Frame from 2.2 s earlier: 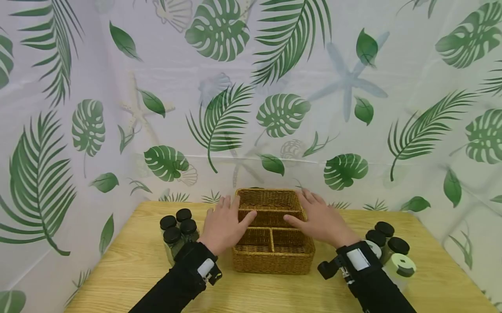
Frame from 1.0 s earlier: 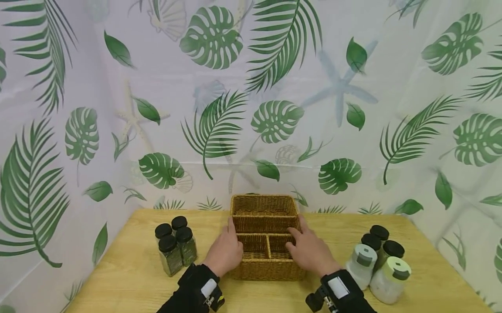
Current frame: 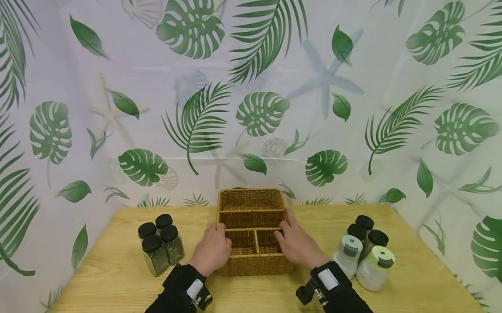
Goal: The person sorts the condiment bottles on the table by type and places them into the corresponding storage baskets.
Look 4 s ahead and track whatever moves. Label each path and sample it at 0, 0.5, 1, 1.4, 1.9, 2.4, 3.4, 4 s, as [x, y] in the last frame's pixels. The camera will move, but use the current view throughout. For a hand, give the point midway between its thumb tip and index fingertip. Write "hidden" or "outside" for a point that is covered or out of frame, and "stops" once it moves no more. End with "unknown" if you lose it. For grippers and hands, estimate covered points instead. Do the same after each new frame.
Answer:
wicker storage basket: [254, 232] [254, 232] [254, 237] [255, 244] [257, 253] [257, 259] [258, 266] [257, 267]
left hand: [236, 225] [235, 224] [234, 227] [235, 233] [235, 241] [234, 247] [237, 260] [234, 251]
right hand: [283, 223] [283, 223] [283, 227] [284, 234] [287, 243] [286, 249] [292, 256] [288, 256]

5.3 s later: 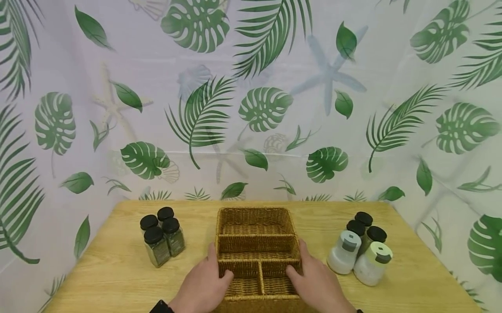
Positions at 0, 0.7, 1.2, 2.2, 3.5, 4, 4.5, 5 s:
white shaker with blue lid: [344, 252] [344, 252] [344, 252] [334, 254] [306, 221] [274, 211] [252, 214] [243, 219]
right hand: [296, 243] [317, 233] [334, 231] [337, 233] [310, 203] [280, 194] [257, 198] [246, 206]

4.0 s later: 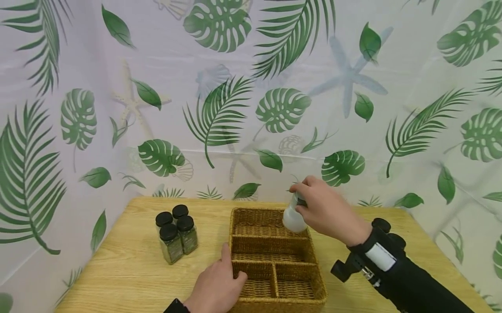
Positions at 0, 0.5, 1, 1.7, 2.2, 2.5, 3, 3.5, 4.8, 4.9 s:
white shaker with blue lid: [296, 214] [270, 215] [259, 220] [252, 223] stops
right hand: [296, 196] [272, 200] [260, 207] [253, 212] [254, 211] [254, 209] [271, 204] [304, 207] [364, 228] [367, 231]

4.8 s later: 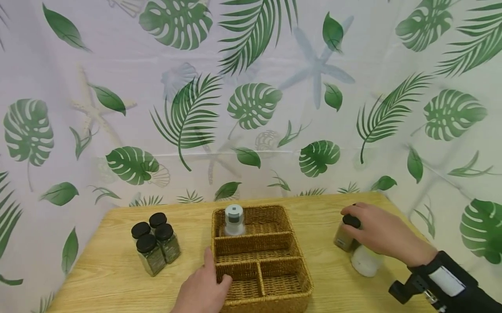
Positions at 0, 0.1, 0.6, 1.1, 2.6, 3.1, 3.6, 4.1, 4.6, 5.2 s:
white shaker with green lid: [366, 260] [366, 260] [366, 260] [367, 255] [343, 244] [324, 228] [307, 215] [286, 208] [274, 211] [270, 217]
right hand: [341, 216] [344, 219] [362, 234] [365, 239] [341, 227] [325, 213] [309, 201] [289, 195] [277, 197] [272, 206]

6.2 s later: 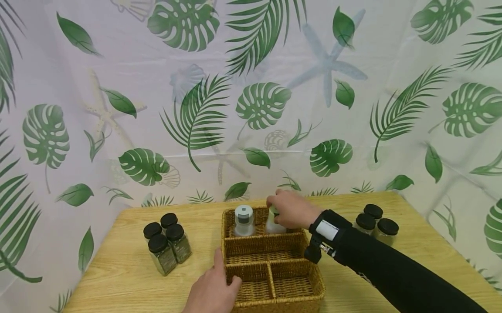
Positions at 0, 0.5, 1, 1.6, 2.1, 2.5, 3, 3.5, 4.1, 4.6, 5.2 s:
black-lidded jar of brown spice: [364, 224] [364, 224] [364, 224] [364, 224] [364, 224] [364, 224] [364, 224] [364, 234] [363, 235] [359, 234] [354, 234]
right hand: [277, 209] [277, 210] [281, 206] [306, 204] [334, 209] [348, 212] [354, 216] [356, 214] [355, 214] [356, 216] [352, 218]

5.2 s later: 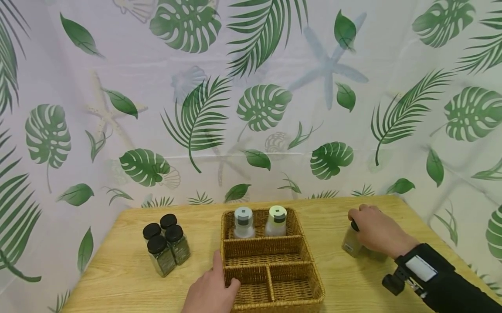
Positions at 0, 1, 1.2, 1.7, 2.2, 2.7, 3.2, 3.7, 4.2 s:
black-lidded jar of brown spice: [353, 238] [343, 234] [338, 231] [322, 227] [299, 225] [269, 231] [254, 236] [242, 245] [236, 248]
right hand: [352, 221] [342, 219] [337, 218] [323, 213] [302, 213] [275, 217] [261, 222] [249, 231] [242, 237]

